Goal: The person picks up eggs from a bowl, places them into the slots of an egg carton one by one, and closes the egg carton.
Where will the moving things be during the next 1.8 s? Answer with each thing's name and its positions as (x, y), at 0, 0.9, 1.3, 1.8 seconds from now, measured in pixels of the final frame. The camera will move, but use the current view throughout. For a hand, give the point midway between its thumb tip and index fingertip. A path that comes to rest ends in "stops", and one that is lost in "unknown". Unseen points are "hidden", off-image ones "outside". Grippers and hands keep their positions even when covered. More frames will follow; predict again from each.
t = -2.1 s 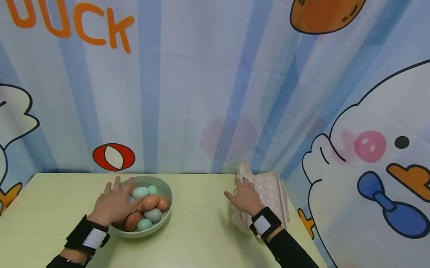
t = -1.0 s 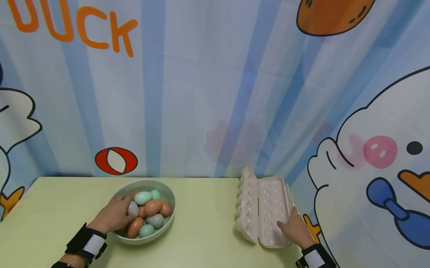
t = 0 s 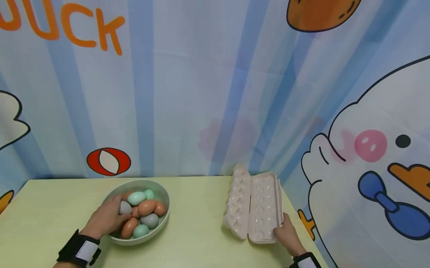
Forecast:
beige egg carton: (253, 205) (239, 215) (232, 221) (226, 223)
gray egg: (124, 208) (161, 195) (180, 195) (198, 198)
left hand: (134, 202) (169, 189) (186, 189) (199, 193)
right hand: (274, 215) (265, 216) (259, 220) (254, 226)

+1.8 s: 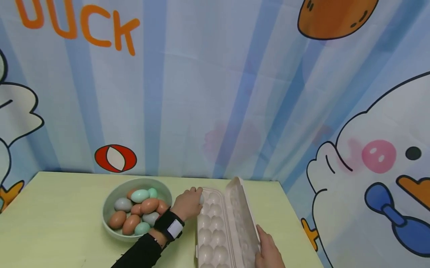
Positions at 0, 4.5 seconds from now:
mint green egg: (140, 196) (188, 187)
left hand: (202, 194) (192, 182)
right hand: (256, 231) (250, 238)

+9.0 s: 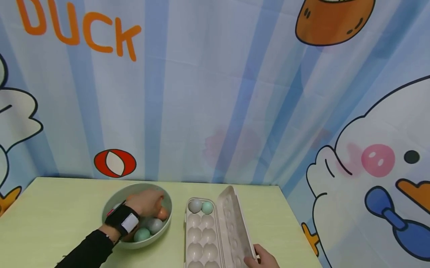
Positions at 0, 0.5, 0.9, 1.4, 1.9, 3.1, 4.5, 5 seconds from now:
brown egg: (158, 203) (190, 207) (199, 217) (198, 220) (197, 220) stops
left hand: (165, 200) (194, 205) (204, 211) (204, 213) (202, 213) (175, 191) (161, 200) (163, 198)

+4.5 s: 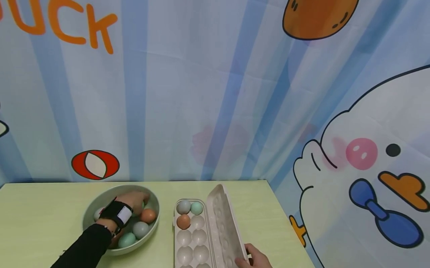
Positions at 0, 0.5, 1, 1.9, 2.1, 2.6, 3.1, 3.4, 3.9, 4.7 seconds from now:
mint green egg: (141, 204) (141, 201) (161, 196) (199, 218) stops
left hand: (147, 202) (149, 199) (168, 195) (204, 214) (204, 215) (203, 216) (203, 216) (203, 212) (176, 192) (151, 203)

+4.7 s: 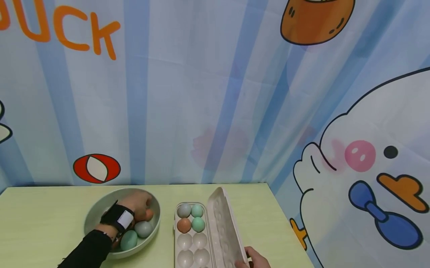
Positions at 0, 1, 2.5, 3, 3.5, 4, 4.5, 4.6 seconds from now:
brown egg: (146, 214) (149, 212) (187, 230) (186, 238) stops
left hand: (151, 206) (155, 207) (196, 226) (195, 232) (194, 232) (195, 232) (196, 229) (195, 226)

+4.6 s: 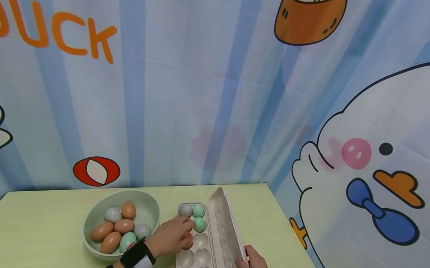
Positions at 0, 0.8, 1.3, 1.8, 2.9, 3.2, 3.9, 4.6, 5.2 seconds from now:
brown egg: (128, 211) (130, 210) (132, 209) (136, 210) (146, 202) (160, 201) (201, 230) (204, 239) (203, 239)
left hand: (195, 226) (156, 199) (138, 204) (142, 209) (155, 199) (169, 200) (207, 226) (211, 230) (205, 233)

